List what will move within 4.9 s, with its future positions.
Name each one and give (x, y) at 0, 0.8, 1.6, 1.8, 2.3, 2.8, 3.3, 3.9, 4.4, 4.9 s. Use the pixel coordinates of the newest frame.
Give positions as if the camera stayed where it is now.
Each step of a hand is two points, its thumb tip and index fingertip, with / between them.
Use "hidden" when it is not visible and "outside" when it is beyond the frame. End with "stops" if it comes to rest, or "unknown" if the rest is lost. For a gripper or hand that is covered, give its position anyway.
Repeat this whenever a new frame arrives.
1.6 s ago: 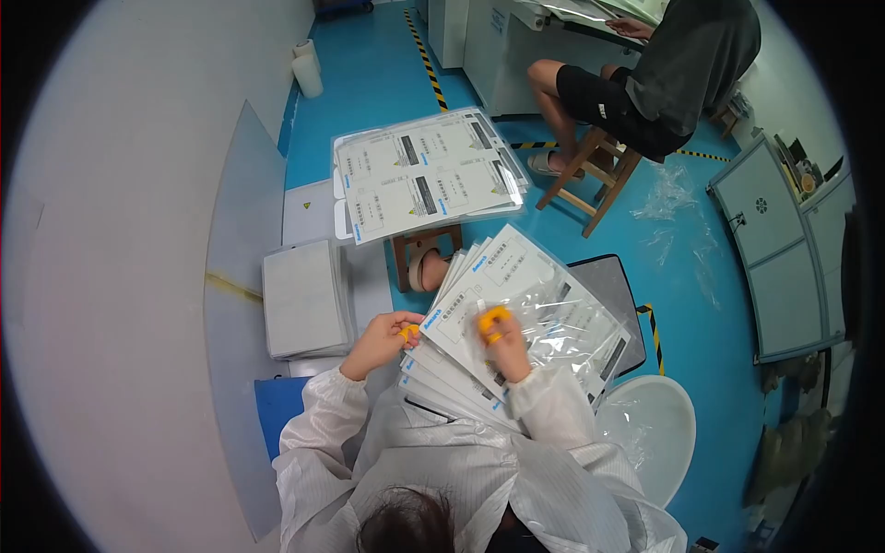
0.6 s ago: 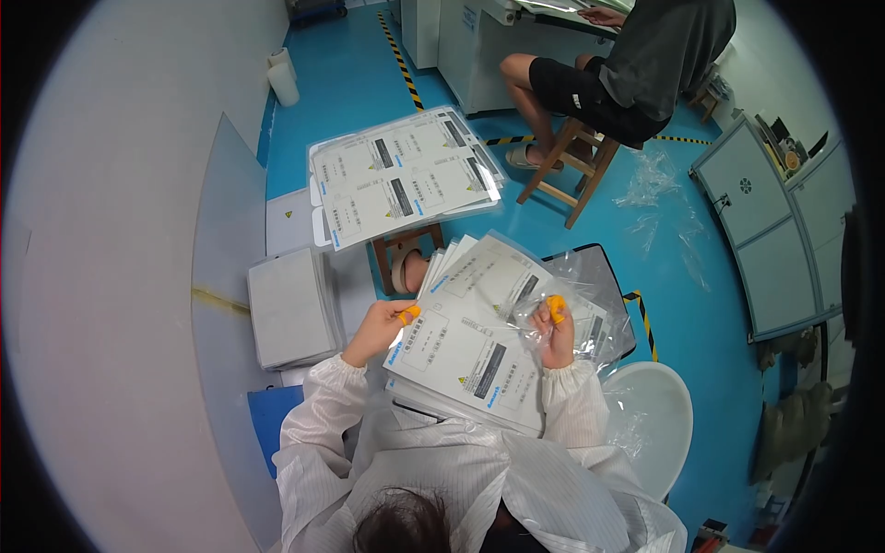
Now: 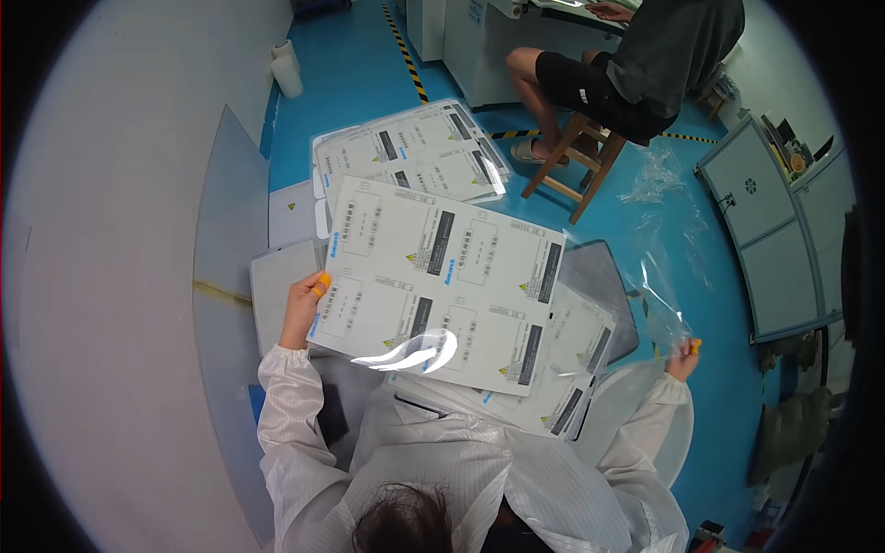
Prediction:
white printed label sheet: (437, 283) (399, 135) (396, 162) stops
white printed label sheet: (567, 366) (567, 366) (498, 317) (498, 316) (503, 309) (501, 314) (502, 312) (489, 323) (465, 317) (436, 299)
bunch of clear plastic film: (661, 311) (720, 331) (548, 315) (539, 314) (519, 311) (508, 311) (528, 314) (529, 310) (560, 308) (575, 300)
left hand: (326, 283)/(335, 275) (321, 158)/(325, 154) (388, 330)/(394, 325) (385, 333)/(391, 322) (399, 334)/(404, 319) (393, 335)/(406, 317) (384, 337)/(397, 308) (411, 313)/(422, 300) (387, 313)/(400, 294) (334, 309)/(340, 291)
right hand: (695, 339)/(693, 345) (722, 352)/(716, 350) (460, 331)/(462, 325) (455, 330)/(457, 326) (417, 342)/(431, 328) (415, 352)/(421, 344) (472, 307)/(468, 299) (491, 301)/(491, 303) (561, 291)/(560, 290) (665, 299)/(660, 306)

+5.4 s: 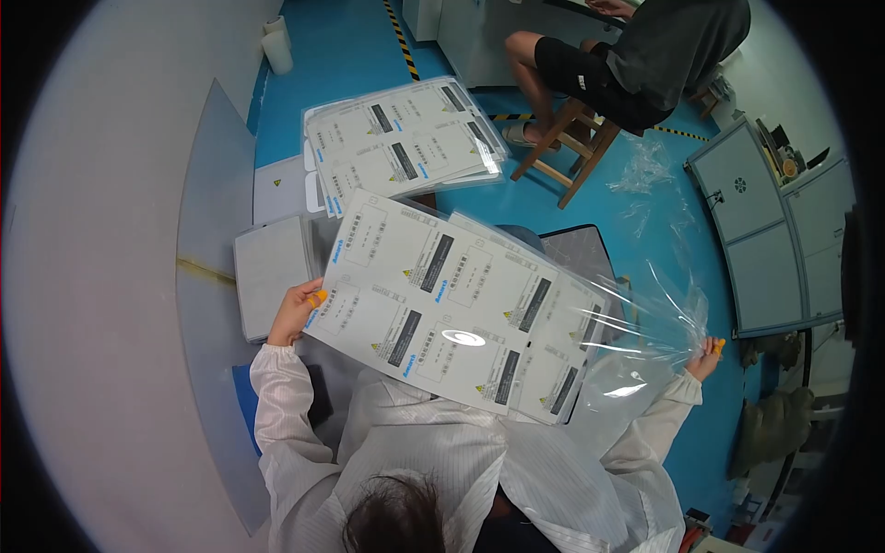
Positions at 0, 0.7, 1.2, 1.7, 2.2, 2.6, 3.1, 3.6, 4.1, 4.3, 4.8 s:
white printed label sheet: (431, 297) (406, 144) (397, 131) stops
white printed label sheet: (560, 353) (560, 353) (560, 353) (560, 353) (496, 309) (500, 314) (503, 315) (493, 307) stops
bunch of clear plastic film: (650, 325) (655, 464) (769, 371) (578, 324) (608, 425) (619, 410) stops
left hand: (322, 297)/(329, 282) (327, 198)/(322, 184) (313, 175)/(312, 167) (383, 319)/(382, 310) (375, 328)/(378, 327) (383, 334)/(382, 324) (382, 318)/(383, 304) (401, 328)/(407, 322) (401, 330)/(409, 322) stops
right hand: (723, 341)/(717, 344) (714, 387)/(706, 389) (722, 349)/(708, 331) (546, 297)/(542, 288) (566, 425)/(572, 415) (657, 356)/(653, 353) (552, 297)/(550, 284) (435, 323)/(443, 314) (438, 320)/(449, 310) (411, 358)/(421, 344) (414, 356)/(420, 344)

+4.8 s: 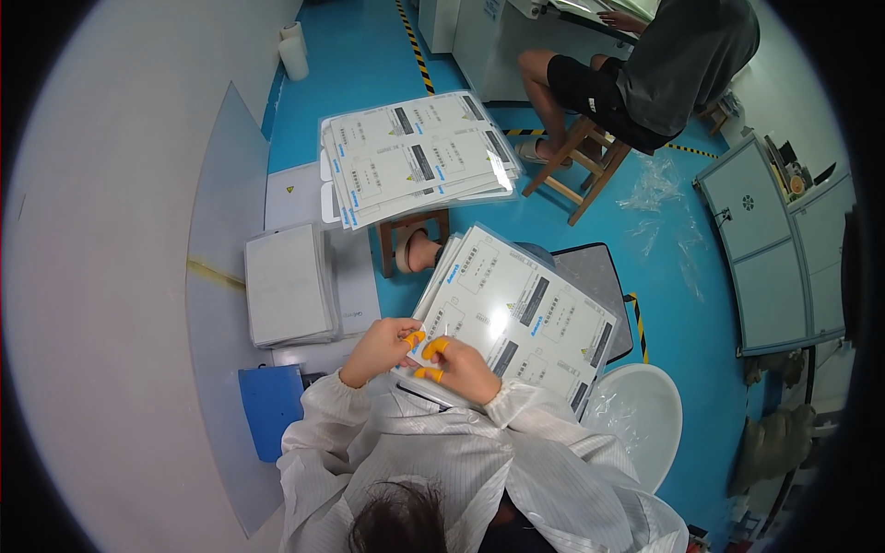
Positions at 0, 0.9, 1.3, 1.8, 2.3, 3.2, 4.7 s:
white printed label sheet: (513, 321) (518, 317) (516, 316) (513, 313) (487, 312) (421, 263) (403, 167)
white printed label sheet: hidden hidden hidden hidden hidden (550, 365) (504, 344)
bunch of clear plastic film: hidden (452, 325) (487, 314) (492, 299) (536, 292) (640, 319) (565, 367)
left hand: (412, 341)/(423, 328) (420, 334)/(426, 324) (407, 334)/(418, 322) (417, 310)/(427, 298) (389, 326)/(401, 307) (294, 289)/(297, 274) (390, 384)/(391, 367)
right hand: (427, 369)/(434, 357) (447, 344)/(447, 338) (514, 308)/(506, 308) (505, 310)/(497, 309) (565, 301)/(559, 297) (694, 331)/(688, 340) (452, 363)/(451, 358)

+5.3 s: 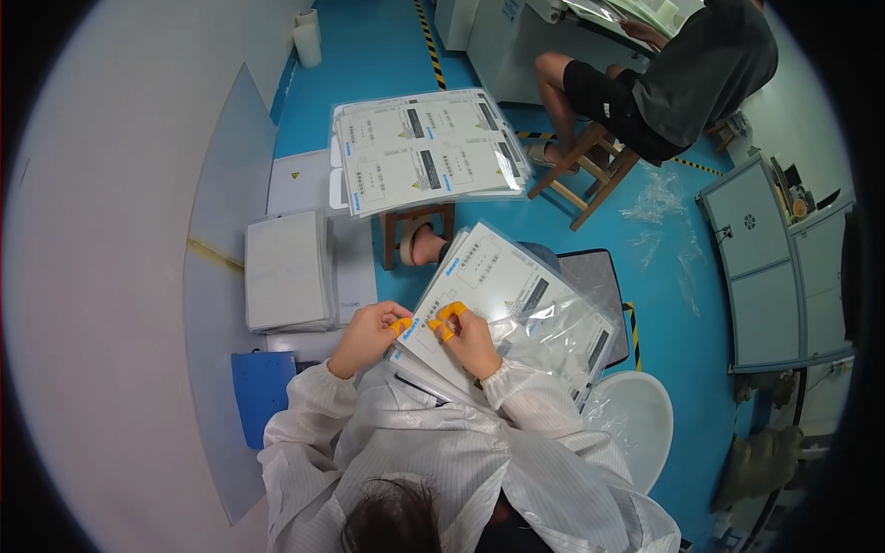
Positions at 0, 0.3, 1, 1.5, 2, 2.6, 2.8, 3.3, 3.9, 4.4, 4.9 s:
white printed label sheet: (506, 319) (512, 313) (504, 318) (503, 321) (512, 315) (513, 313) (519, 307) (517, 308) (519, 308) (520, 304) (502, 294)
bunch of clear plastic film: (556, 339) (547, 334) (600, 350) (601, 356) (552, 348) (551, 343) (556, 342) (552, 340) (566, 345) (564, 342) (580, 308)
left hand: (404, 325)/(409, 320) (408, 323)/(413, 318) (411, 317)/(415, 312) (410, 316)/(424, 306) (419, 318)/(429, 303) (420, 318)/(433, 300) (421, 317)/(434, 300) (423, 316)/(435, 299) (420, 318)/(435, 294) (420, 315)/(435, 292) (412, 311)/(423, 287)
right hand: (431, 333)/(445, 321) (419, 348)/(430, 335) (516, 315)/(519, 305) (516, 319)/(522, 302) (423, 364)/(434, 345) (435, 341)/(439, 332) (435, 339)/(440, 330) (433, 343)/(438, 335) (471, 316)/(472, 312) (466, 321)/(466, 314) (567, 283)/(562, 281)

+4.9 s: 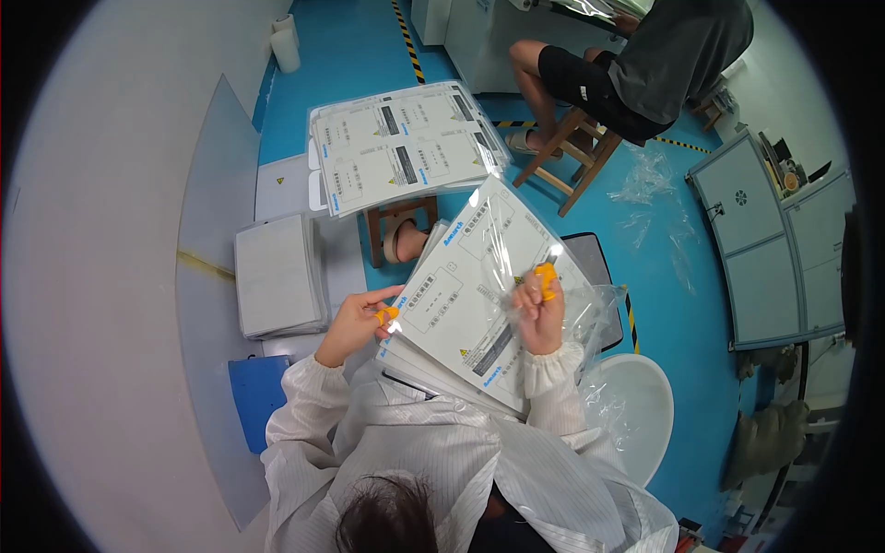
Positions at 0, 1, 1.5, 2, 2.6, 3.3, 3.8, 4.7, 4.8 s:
white printed label sheet: (484, 290) (489, 291) (475, 323) (441, 270) (415, 178) (421, 198) (428, 199) stops
white printed label sheet: hidden hidden (541, 398) (541, 398) (541, 398) (541, 398) (520, 383) (535, 376) (537, 379)
bunch of clear plastic film: (564, 301) (554, 314) (583, 324) (636, 329) (638, 397) (621, 427) (570, 388) (565, 386) (576, 386)
left hand: (391, 314)/(401, 289) (430, 341)/(435, 311) (379, 315)/(389, 310) (346, 306)/(354, 298) (389, 286)/(382, 265) (397, 289)/(404, 275) (424, 420)/(427, 405) (442, 406)/(446, 393) (442, 407)/(445, 394)
right hand: (550, 276)/(544, 275) (522, 271)/(520, 271) (666, 288)/(659, 295) (712, 337)/(704, 340) (704, 405)/(695, 409) (700, 406)/(693, 399) (463, 402)/(462, 393) (460, 406)/(468, 391) (470, 397)/(478, 384)

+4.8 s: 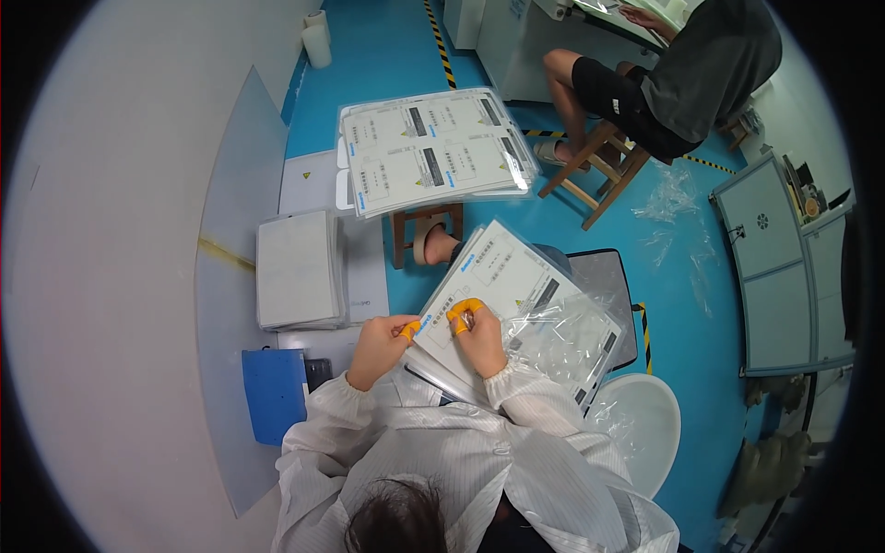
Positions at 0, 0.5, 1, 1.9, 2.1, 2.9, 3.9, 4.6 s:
white printed label sheet: (517, 315) (525, 310) (534, 310) (510, 301) (464, 231) (447, 154) stops
white printed label sheet: hidden hidden hidden hidden (563, 349) (563, 349) (533, 330) (540, 324)
bunch of clear plastic film: (560, 332) (560, 328) (558, 326) (611, 312) (634, 322) (636, 369) (579, 322) (571, 328)
left hand: (411, 330)/(417, 318) (414, 330)/(427, 315) (423, 325)/(433, 312) (421, 268)/(431, 255) (342, 233)/(349, 219) (355, 183)/(352, 173) (428, 330)/(436, 309) (437, 319)/(445, 294)
right hand: (443, 326)/(454, 314) (453, 332)/(453, 324) (454, 331)/(455, 316) (586, 289)/(582, 291) (708, 337)/(698, 348) (729, 384)/(721, 374) (486, 303)/(485, 297) (450, 344)/(464, 333)

